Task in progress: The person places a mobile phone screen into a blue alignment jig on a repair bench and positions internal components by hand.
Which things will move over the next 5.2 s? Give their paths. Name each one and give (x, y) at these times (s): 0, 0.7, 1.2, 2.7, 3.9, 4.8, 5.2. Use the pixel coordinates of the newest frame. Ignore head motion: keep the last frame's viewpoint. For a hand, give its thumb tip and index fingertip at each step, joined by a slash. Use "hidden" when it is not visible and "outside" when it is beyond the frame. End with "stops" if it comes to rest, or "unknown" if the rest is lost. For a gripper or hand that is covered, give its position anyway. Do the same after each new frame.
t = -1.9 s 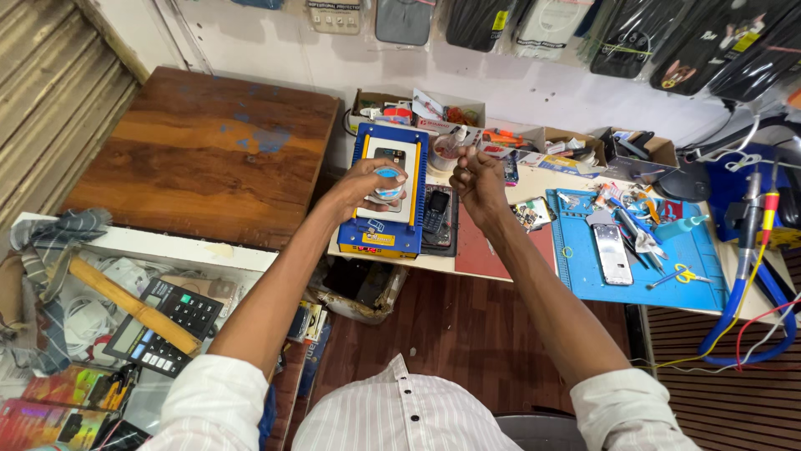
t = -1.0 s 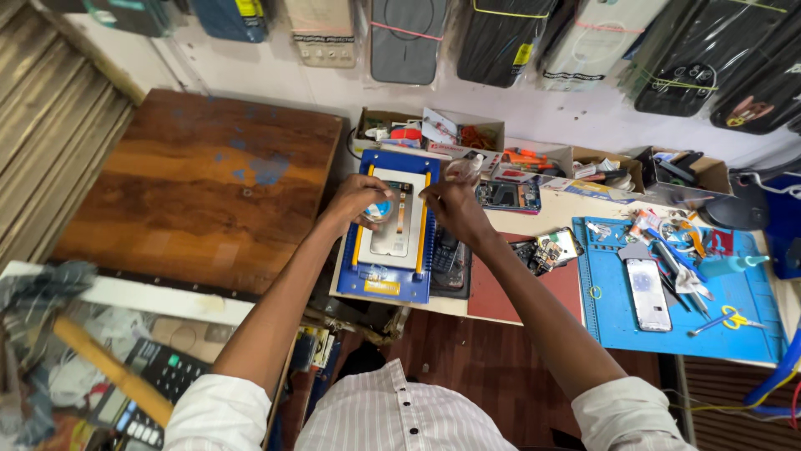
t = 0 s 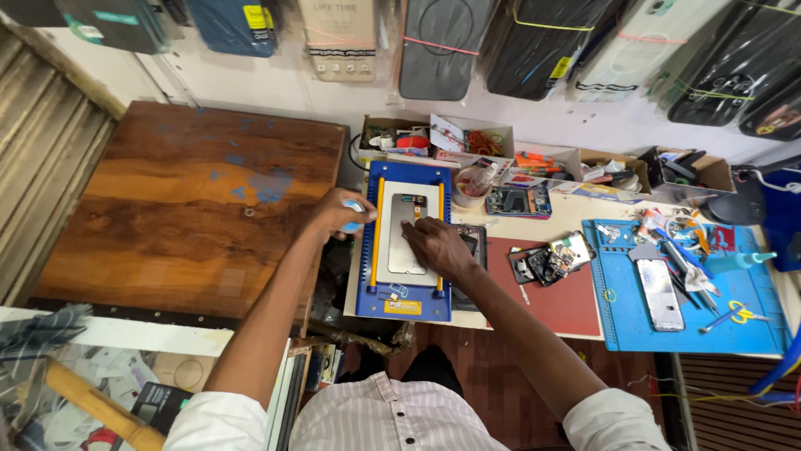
small wire spool with blue and white label: (352, 217) (352, 225) (371, 217) (372, 193) (373, 197) stops
left hand: (377, 218)/(373, 213) (376, 220)/(368, 221) (384, 206)/(388, 206) (389, 182)/(383, 185) (387, 190)/(378, 192) (388, 194)/(377, 196) (387, 196)/(377, 197)
right hand: (408, 238)/(403, 224) (410, 240)/(405, 226) (448, 193)/(444, 203) (430, 176)/(438, 175) (431, 185)/(443, 179) stops

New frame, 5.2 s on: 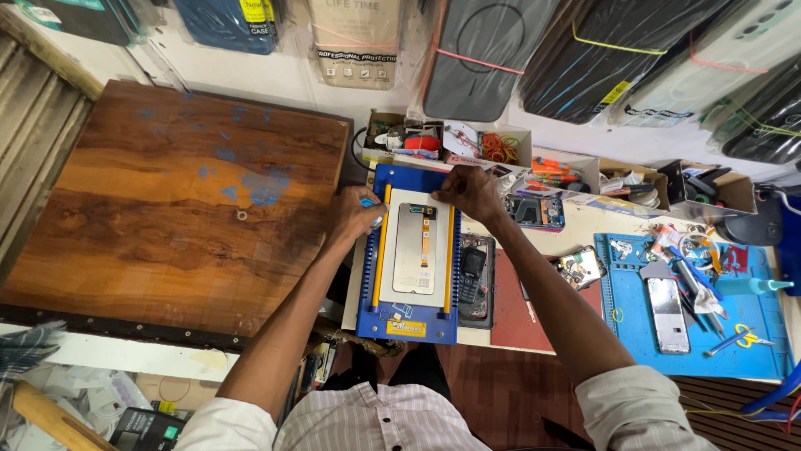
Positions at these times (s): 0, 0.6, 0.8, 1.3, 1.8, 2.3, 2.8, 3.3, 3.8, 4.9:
left hand: (389, 208)/(378, 207) (389, 208)/(377, 207) (388, 210)/(377, 209) (386, 209)/(376, 210) (383, 206)/(374, 208) (388, 211)/(387, 198) (387, 203)/(383, 207) (394, 208)/(401, 203) (390, 198)/(389, 211) (391, 210)/(381, 213)
right hand: (435, 196)/(448, 190) (436, 197)/(449, 191) (437, 198)/(449, 192) (435, 198)/(447, 192) (433, 198)/(445, 192) (435, 194)/(447, 189) (434, 202)/(440, 199) (446, 155)/(450, 156) (417, 173)/(427, 163) (423, 163)/(425, 179)

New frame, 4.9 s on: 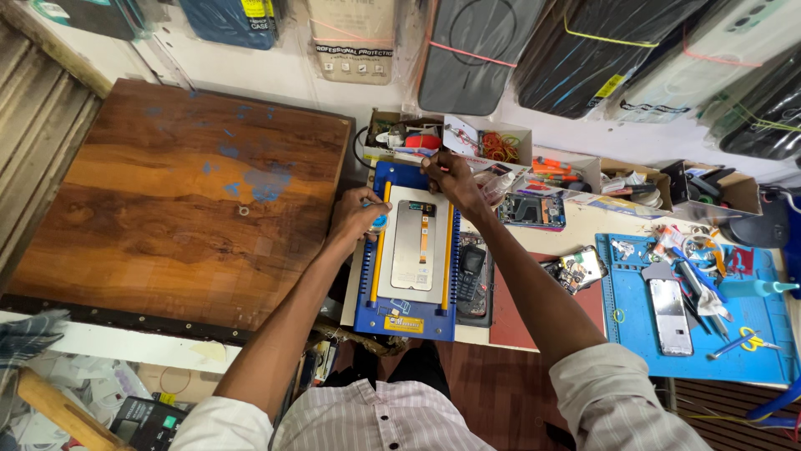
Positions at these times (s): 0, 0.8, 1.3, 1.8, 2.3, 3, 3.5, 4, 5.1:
right hand: (424, 160)/(426, 176) (421, 161)/(423, 177) (419, 158)/(423, 173) (418, 160)/(422, 174) (421, 163)/(425, 178) (421, 174)/(427, 185) (432, 180)/(438, 192) (449, 183)/(452, 195) (474, 195)/(472, 208)

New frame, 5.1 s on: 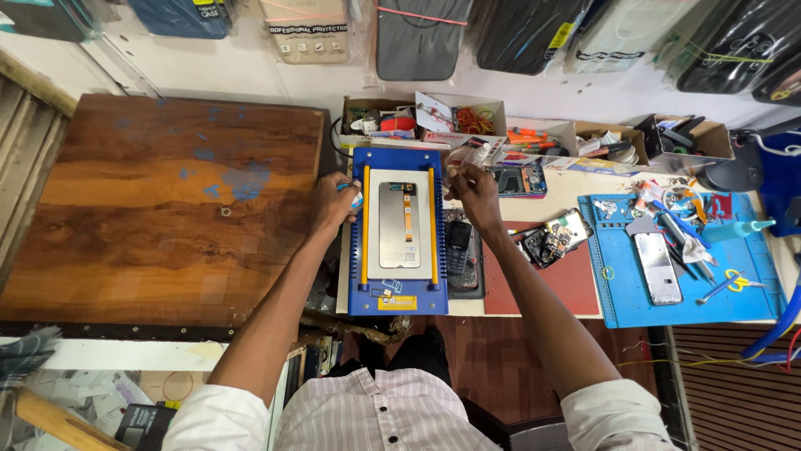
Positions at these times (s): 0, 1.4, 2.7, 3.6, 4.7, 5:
small wire spool with blue and white label: (352, 197) (349, 206) (340, 225) (329, 221) (358, 213) (347, 225)
left hand: (360, 181)/(357, 188) (356, 197)/(354, 189) (337, 213)/(336, 213) (324, 211)/(324, 206) (360, 199)/(362, 201) (345, 210)/(346, 210)
right hand: (452, 169)/(452, 183) (456, 211)/(455, 223) (454, 197)/(449, 204) (457, 191)/(451, 203) (468, 220)/(466, 235) (457, 212)/(454, 223)

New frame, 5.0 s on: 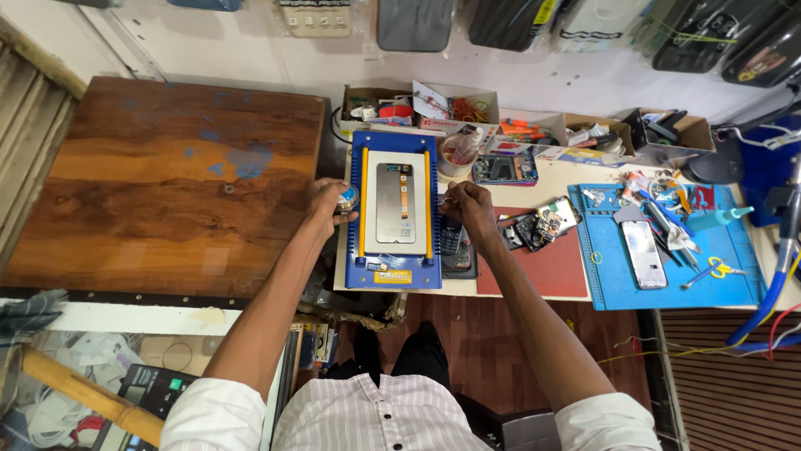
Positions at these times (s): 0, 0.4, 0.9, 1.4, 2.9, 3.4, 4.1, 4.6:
small wire spool with blue and white label: (347, 199) (332, 207) (329, 213) (347, 199) (329, 206) (363, 194) (385, 196) (391, 195)
left hand: (345, 184)/(346, 185) (327, 195)/(332, 197) (324, 199)/(328, 203) (347, 183)/(345, 186) (327, 191)/(327, 190) (358, 185)/(347, 188) (384, 189)/(359, 195) (648, 425)/(679, 419)
right hand: (453, 186)/(450, 198) (445, 168)/(441, 181) (444, 167)/(440, 180) (459, 186)/(456, 201) (442, 164)/(438, 176) (447, 168)/(445, 182) (454, 183)/(451, 197) (458, 174)/(454, 186)

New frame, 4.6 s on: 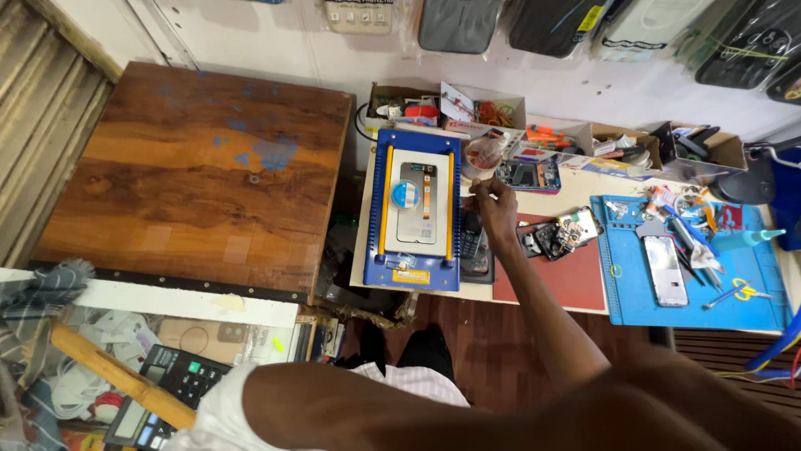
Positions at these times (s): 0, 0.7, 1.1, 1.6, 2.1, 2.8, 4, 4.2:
small wire spool with blue and white label: (405, 195) (405, 195) (405, 195) (400, 197) (370, 184) (367, 190) (376, 182) (376, 185)
left hand: (679, 438)/(712, 434) (666, 397)/(706, 381) (602, 329)/(629, 307) (401, 193)/(391, 185) (379, 173)/(379, 173) (377, 181)/(377, 181) (389, 172)/(384, 174) (389, 176)/(384, 177)
right hand: (477, 182)/(473, 193) (476, 187)/(472, 179) (471, 192)/(469, 186) (462, 194)/(462, 194) (474, 185)/(471, 174) (528, 172)/(535, 156) (490, 205)/(483, 203) (501, 170)/(489, 170)

